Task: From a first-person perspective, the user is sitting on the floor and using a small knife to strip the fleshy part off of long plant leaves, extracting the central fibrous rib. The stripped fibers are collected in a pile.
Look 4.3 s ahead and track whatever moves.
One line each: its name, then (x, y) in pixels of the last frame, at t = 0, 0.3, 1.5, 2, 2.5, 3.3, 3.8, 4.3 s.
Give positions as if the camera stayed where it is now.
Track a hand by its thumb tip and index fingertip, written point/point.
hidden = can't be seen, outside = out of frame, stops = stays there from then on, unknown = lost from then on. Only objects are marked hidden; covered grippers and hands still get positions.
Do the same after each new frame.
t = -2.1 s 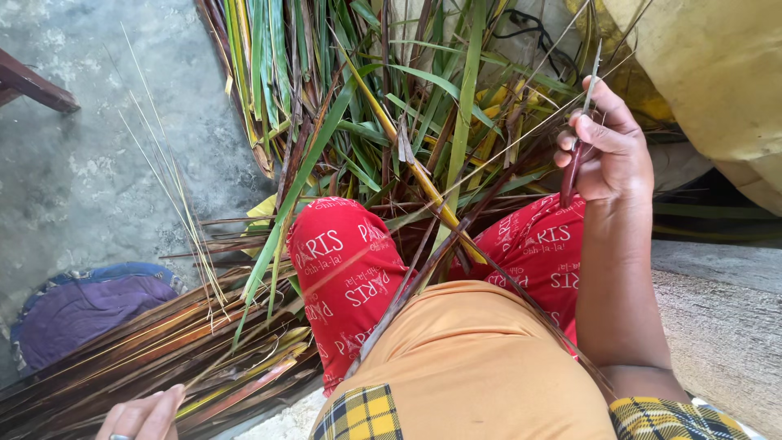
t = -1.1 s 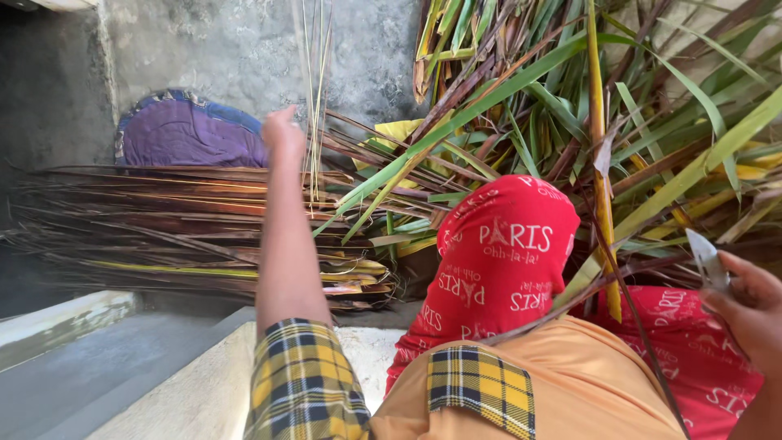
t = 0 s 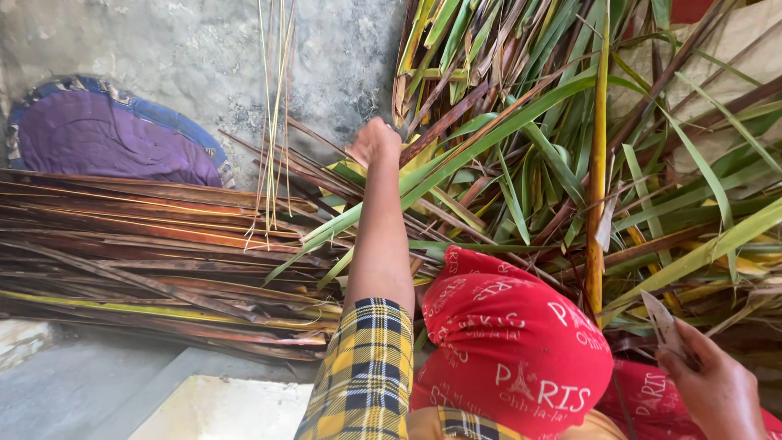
small knife with dark red handle: (672, 340) (661, 333) (712, 318) (716, 429) (745, 437) (686, 318) (675, 295) hidden
long brown palm leaf with yellow midrib: (413, 43) (410, 43) (578, 225) (574, 296) (423, 336) (384, 353) (356, 344) (392, 409)
left hand: (389, 136)/(389, 134) (392, 124)/(399, 131) outside (771, 391)/outside (710, 309)/(696, 303) (665, 310)/(663, 306) (627, 303)/(624, 303) (703, 340)/(679, 331)
right hand: (661, 352)/(682, 322) (652, 348)/(669, 318) (655, 366)/(661, 337) (683, 428)/(686, 387) outside/(715, 403) (690, 332)/(658, 334) (663, 323)/(638, 325) outside/(750, 353)

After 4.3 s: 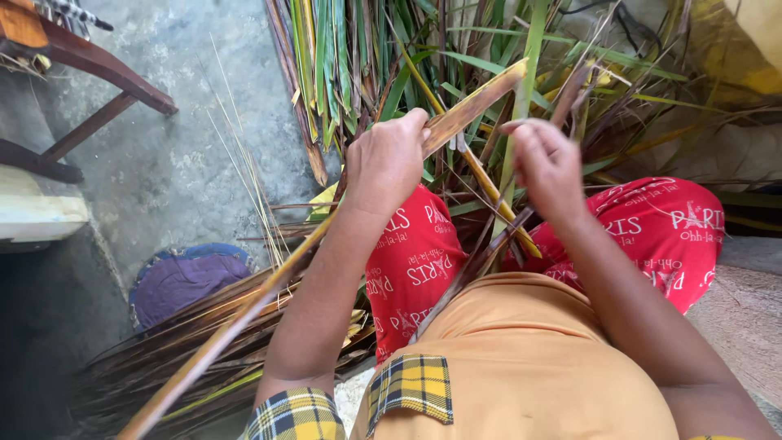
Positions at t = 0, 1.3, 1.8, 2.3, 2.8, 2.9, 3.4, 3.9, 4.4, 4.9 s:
small knife with dark red handle: hidden (509, 114) (523, 147) (519, 133) (553, 98) (595, 88) (585, 82) (553, 80) (717, 33) (606, 91)
long brown palm leaf with yellow midrib: (293, 266) (272, 334) (265, 371) (266, 371) (263, 371) (256, 382) (257, 337) (475, 54) (639, 46) (633, 31)
left hand: (423, 131)/(421, 137) (451, 169)/(452, 190) (448, 165)/(448, 171) (445, 173)/(446, 176) (453, 178)/(452, 188) (453, 184)/(454, 194) (438, 195)/(445, 205) (500, 231)/(495, 211) (508, 199)/(526, 162) (507, 181)/(520, 191)
right hand: (526, 131)/(507, 129) (503, 138)/(513, 142) (504, 156)/(511, 149) (502, 149)/(511, 147) (548, 112)/(542, 121) (577, 100)/(570, 109) (572, 94)/(565, 102) (500, 151)/(495, 51) (634, 33)/(677, 14) (609, 106)/(600, 89)

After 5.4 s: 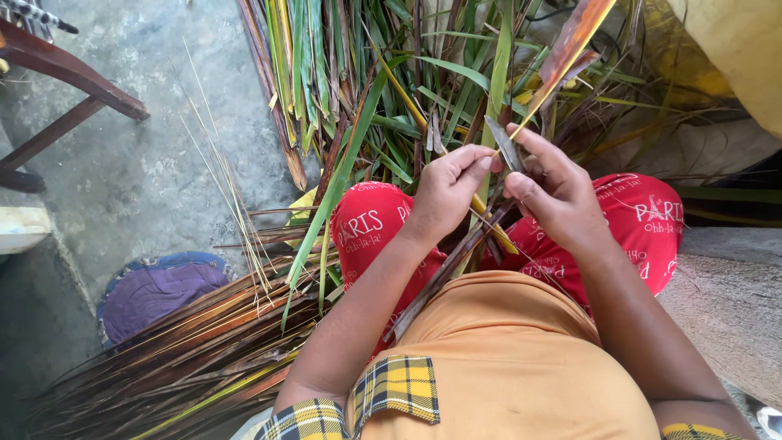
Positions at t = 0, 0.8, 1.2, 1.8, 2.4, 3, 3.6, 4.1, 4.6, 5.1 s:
small knife with dark red handle: (514, 161) (518, 147) (504, 140) (525, 115) (531, 109) (554, 51) (652, 4) outside (741, 12) (449, 168)
long brown palm leaf with yellow midrib: (579, 37) (566, 35) (543, 37) (550, 43) (545, 45) (502, 89) (433, 140) (409, 149) (242, 80) (501, 9)
left hand: (489, 156)/(502, 155) (470, 183)/(483, 183) (464, 180)/(470, 170) (455, 209)/(461, 213) (444, 209)/(458, 189) (330, 301)/(346, 282) (198, 361)/(205, 347) (148, 374)/(165, 368) (270, 241)/(270, 227) (421, 148)/(425, 138)
right hand: (509, 179)/(512, 128) (508, 164)/(524, 123) (494, 161)/(508, 123) (517, 144)/(535, 103) (518, 129)/(538, 91) (543, 65)/(545, 47) outside outside outside (443, 188)/(443, 144)

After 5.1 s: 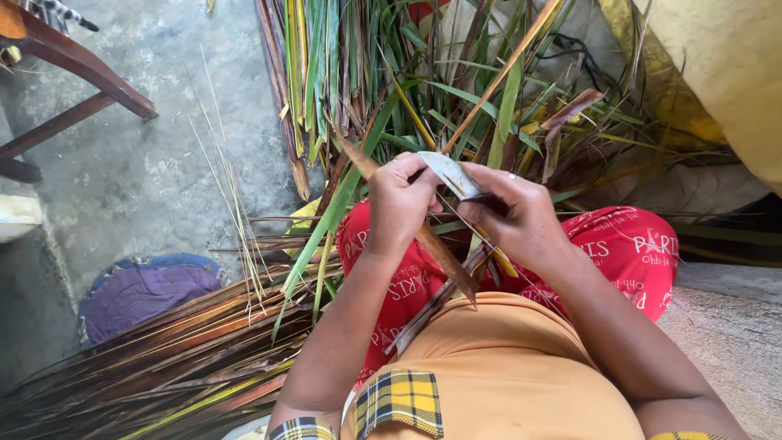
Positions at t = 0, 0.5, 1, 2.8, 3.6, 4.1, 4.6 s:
small knife with dark red handle: (466, 188) (449, 185) (489, 147) (764, 76) (489, 176) (469, 188) (497, 144)
long brown palm leaf with yellow midrib: (525, 46) (521, 61) (535, 84) (422, 184) (574, 62) (562, 67) (547, 90)
left hand: (439, 167)/(443, 159) (428, 177)/(436, 168) (423, 206)/(429, 203) (104, 360)/(81, 350) (465, 180)/(466, 169) (458, 185)/(465, 177) (393, 226)/(400, 218)
right hand: (457, 207)/(461, 165) (449, 208)/(452, 169) (485, 171)/(486, 149) (766, 38)/outside (482, 198)/(486, 141) (464, 204)/(471, 154) (486, 168)/(501, 120)

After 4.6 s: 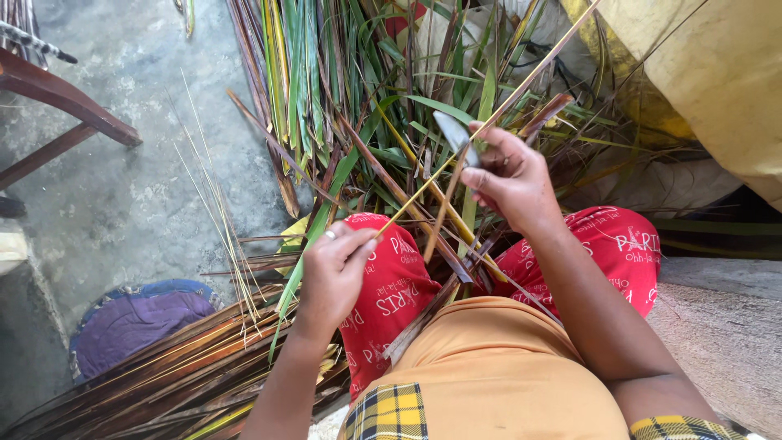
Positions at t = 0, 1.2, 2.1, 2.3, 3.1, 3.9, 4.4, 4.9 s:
small knife with dark red handle: (470, 153) (607, 82) (484, 148) (445, 178) (463, 182) (532, 129) (459, 214) (531, 144)
long brown palm leaf with yellow midrib: (513, 98) (405, 180) (314, 85) (489, 67) (490, 76) (507, 117) (493, 98) (516, 127)
left hand: (374, 240)/(380, 232) (106, 376)/(115, 365) (324, 206)/(327, 193) (417, 197)/(423, 180) (439, 205)/(442, 201) (433, 266)/(435, 263) (425, 239)/(429, 238) (421, 277)/(427, 277)
right hand: (462, 177)/(473, 129) (596, 74)/(616, 50) (480, 170)/(485, 121) (445, 197)/(443, 143) (463, 195)/(461, 151) (527, 128)/(531, 102) (457, 226)/(447, 179) (526, 150)/(527, 110)

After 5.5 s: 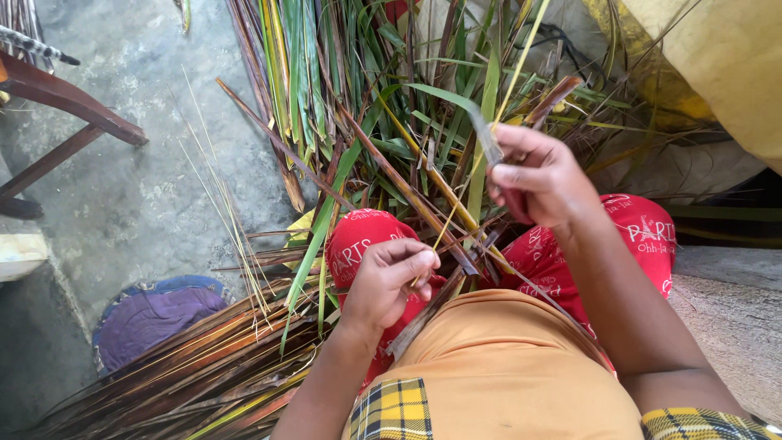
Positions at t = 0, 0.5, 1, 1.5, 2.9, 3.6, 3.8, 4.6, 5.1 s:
small knife with dark red handle: (497, 161) (482, 171) (464, 194) (494, 158) (475, 194) (547, 122) (549, 124) (530, 150) (543, 142)
long brown palm leaf with yellow midrib: (503, 104) (502, 104) (498, 96) (512, 95) (499, 105) (519, 131) (515, 140) (516, 140) (522, 146)
left hand: (433, 256)/(437, 255) (436, 244)/(439, 243) (433, 243)/(437, 240) (444, 225)/(448, 219) (426, 250)/(429, 248) (409, 299)/(413, 308) (375, 324)/(377, 327) (421, 277)/(427, 277) (407, 300)/(410, 304)
right hand: (497, 177)/(490, 134) (484, 181)/(479, 143) (468, 211)/(461, 172) (488, 171)/(494, 129) (483, 211)/(472, 159) (540, 129)/(543, 86) (542, 131)/(554, 96) (524, 159)/(530, 119) (535, 148)/(539, 114)

